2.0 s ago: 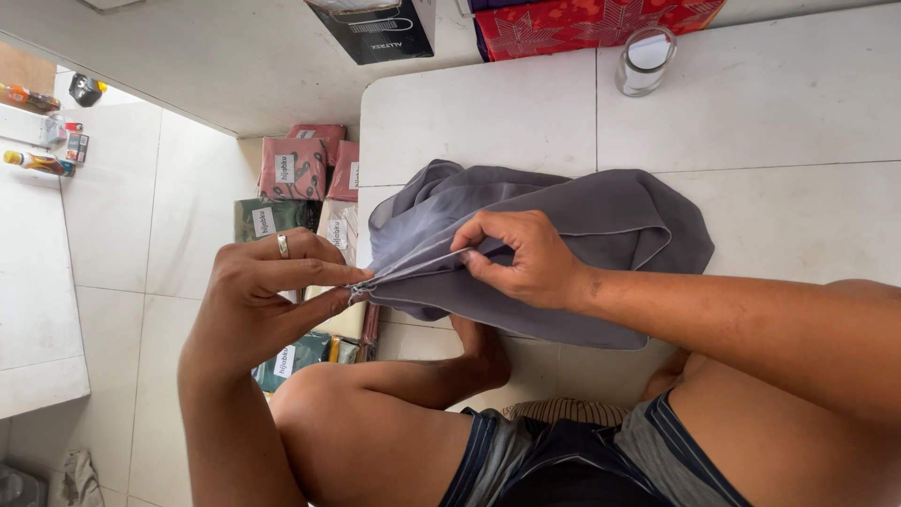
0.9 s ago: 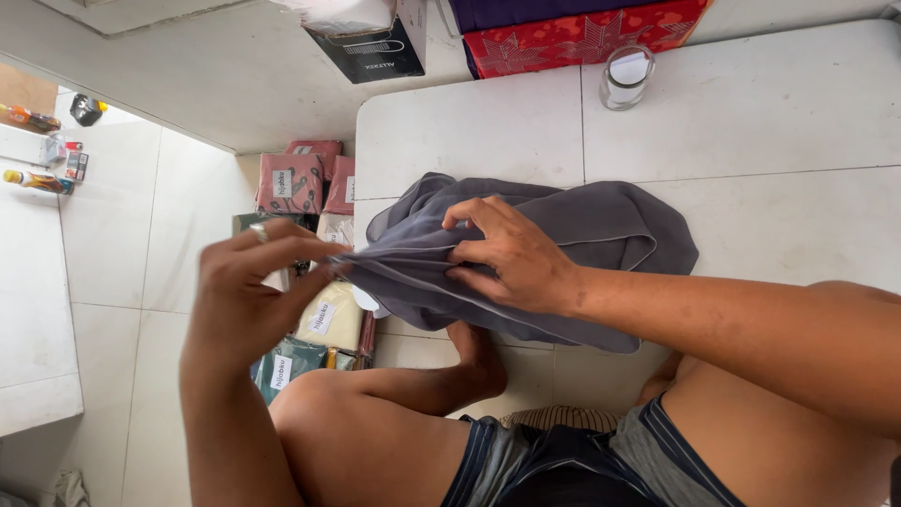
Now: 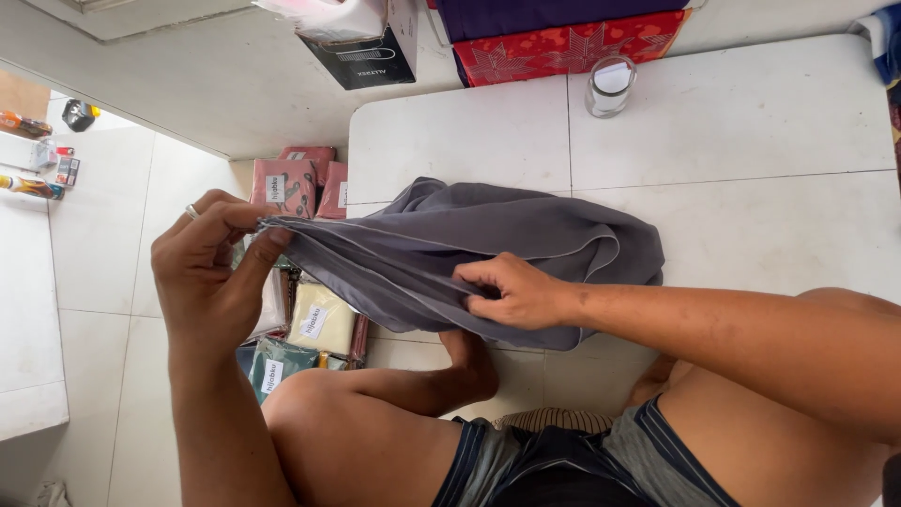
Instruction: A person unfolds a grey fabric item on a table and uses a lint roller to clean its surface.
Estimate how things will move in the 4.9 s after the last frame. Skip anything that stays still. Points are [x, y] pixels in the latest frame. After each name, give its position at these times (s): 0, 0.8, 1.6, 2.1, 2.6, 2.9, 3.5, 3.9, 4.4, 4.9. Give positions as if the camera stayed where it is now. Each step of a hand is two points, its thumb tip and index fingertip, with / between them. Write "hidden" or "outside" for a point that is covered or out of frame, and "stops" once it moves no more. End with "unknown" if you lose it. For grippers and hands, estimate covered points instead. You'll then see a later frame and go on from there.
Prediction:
grey fabric scarf: [479, 256] [413, 256] [421, 266] [429, 281] [437, 268] [436, 295] [450, 282] [442, 284] [444, 262] [456, 250]
left hand: [293, 232]/[283, 218] [7, 254]/[26, 240] [69, 221]/[98, 206] [97, 197]/[127, 189] [106, 182]/[129, 167] [104, 181]/[120, 172] [133, 179]/[125, 179] [139, 174]/[137, 180] [125, 173]/[121, 182] [147, 173]/[152, 180]
right hand: [475, 301]/[463, 306] [553, 261]/[548, 264] [672, 274]/[638, 268] [689, 384]/[731, 369] [721, 286]/[744, 262] [713, 467]/[728, 411] [841, 387]/[842, 357] [795, 372]/[822, 363] [727, 227]/[742, 176] [798, 176]/[818, 153]

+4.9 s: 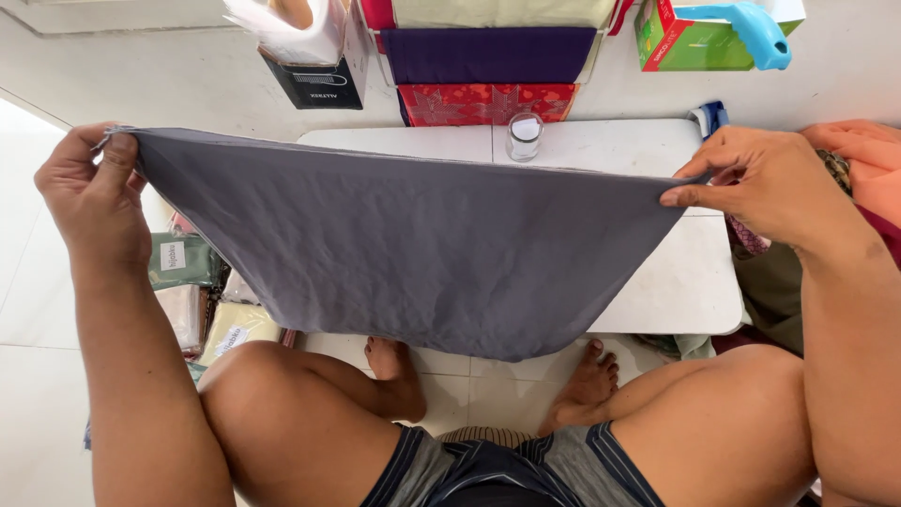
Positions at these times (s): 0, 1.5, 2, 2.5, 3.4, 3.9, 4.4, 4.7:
grey fabric scarf: [415, 246] hidden [511, 224] [504, 257] [507, 248] [511, 247] [497, 248] [499, 241]

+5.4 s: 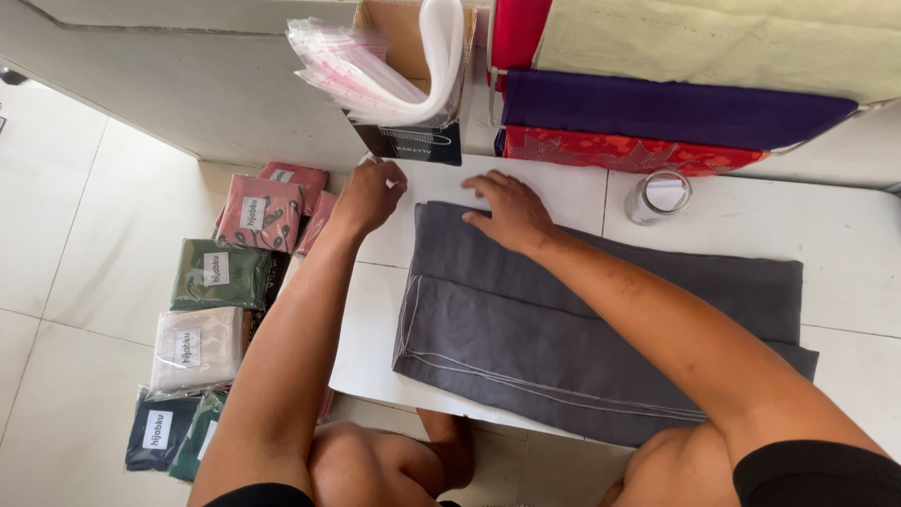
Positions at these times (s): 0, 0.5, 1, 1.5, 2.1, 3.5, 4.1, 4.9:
grey fabric scarf: [598, 324] [598, 324] [588, 306] [580, 306] [600, 318] [607, 326] [596, 316] [596, 316]
left hand: [400, 189]/[403, 184] [465, 321]/[467, 310] [449, 368]/[458, 329] [448, 372]/[451, 328] [466, 374]/[465, 327] [455, 203]/[461, 189] [501, 330]/[495, 253] [431, 361]/[454, 263]
right hand: [471, 215]/[466, 191] [680, 333]/[685, 327] [796, 430]/[787, 392] [796, 410]/[793, 395] [845, 373]/[833, 359] [852, 273]/[862, 251] [717, 310]/[748, 248] [728, 382]/[750, 296]

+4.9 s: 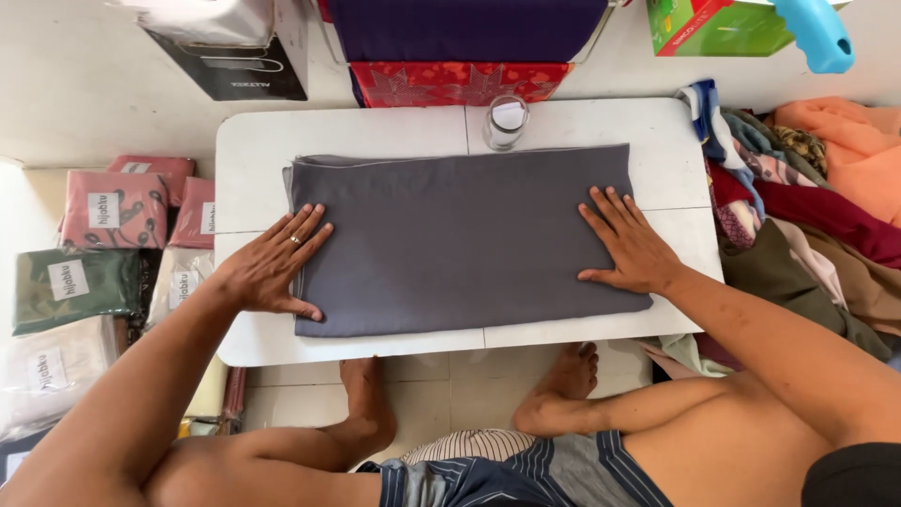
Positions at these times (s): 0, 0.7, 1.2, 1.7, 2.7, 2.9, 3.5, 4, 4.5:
blue lint roller: [807, 20] [807, 20] [807, 20] [644, 253] [623, 324] [617, 238] [603, 309] [475, 306] [645, 282]
left hand: [323, 321]/[329, 223] [340, 259]/[317, 172] [386, 231]/[395, 197] [473, 257]/[460, 201] [485, 271]/[468, 208] [485, 270]/[469, 208] [404, 229]/[382, 181] [375, 255]/[348, 206] [372, 257]/[342, 209]
right hand: [576, 278]/[579, 204] [574, 216]/[591, 148] [745, 9]/outside [664, 253]/[666, 224] [652, 340]/[650, 308] [639, 252]/[641, 227] [643, 323]/[635, 289] [515, 293]/[504, 267] [687, 282]/[676, 255]

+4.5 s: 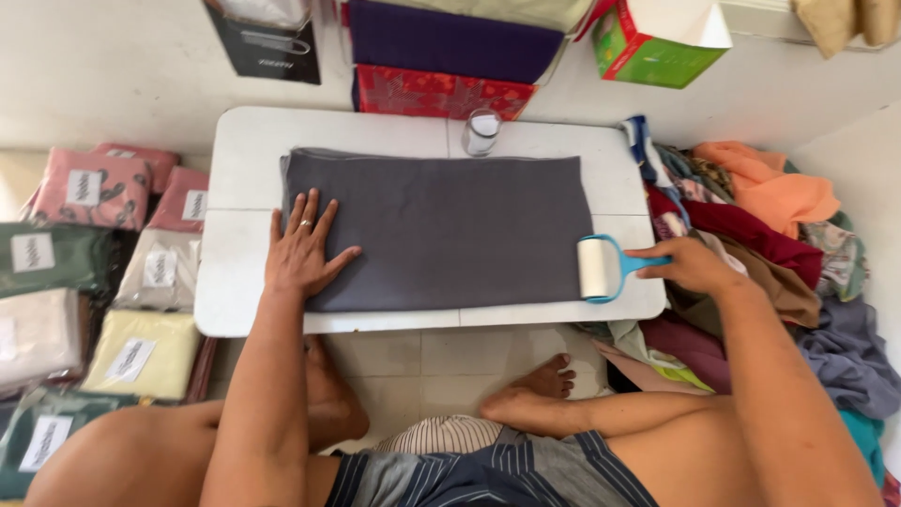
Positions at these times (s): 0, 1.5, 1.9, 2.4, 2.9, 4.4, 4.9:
blue lint roller: [605, 266] [386, 225] [251, 226] [273, 191] [410, 185] [554, 225] [506, 217]
left hand: [358, 247]/[331, 201] [257, 230]/[262, 208] [234, 205]/[246, 186] [255, 222]/[262, 179] [264, 261]/[272, 185] [334, 236]/[337, 213] [316, 248]/[329, 209]
right hand: [636, 277]/[626, 255] [433, 222]/[415, 206] [295, 219]/[282, 203] [319, 186]/[304, 172] [447, 190]/[434, 175] [577, 216]/[580, 218] [551, 228]/[520, 217]

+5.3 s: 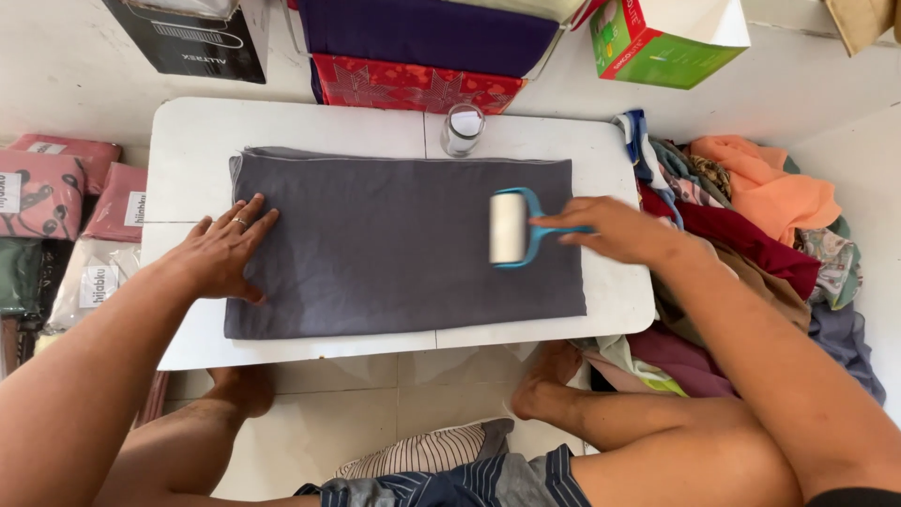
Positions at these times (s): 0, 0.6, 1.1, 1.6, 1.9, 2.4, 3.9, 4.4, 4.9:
blue lint roller: [517, 228] [568, 270] [504, 283] [503, 270] [366, 301] [274, 303] [227, 239] [232, 204] [342, 207]
left hand: [258, 299]/[274, 211] [240, 330]/[267, 224] [242, 328]/[269, 218] [248, 280]/[241, 192] [264, 253]/[256, 183] [245, 234]/[246, 218] [209, 213]/[213, 217] [203, 231]/[208, 225] [223, 255]/[247, 229]
right hand: [566, 243]/[534, 229] [615, 284]/[586, 263] [554, 292]/[526, 278] [549, 279]/[525, 270] [407, 299]/[385, 295] [299, 302]/[282, 297] [265, 230]/[245, 226] [273, 200]/[252, 194] [385, 210]/[358, 196]

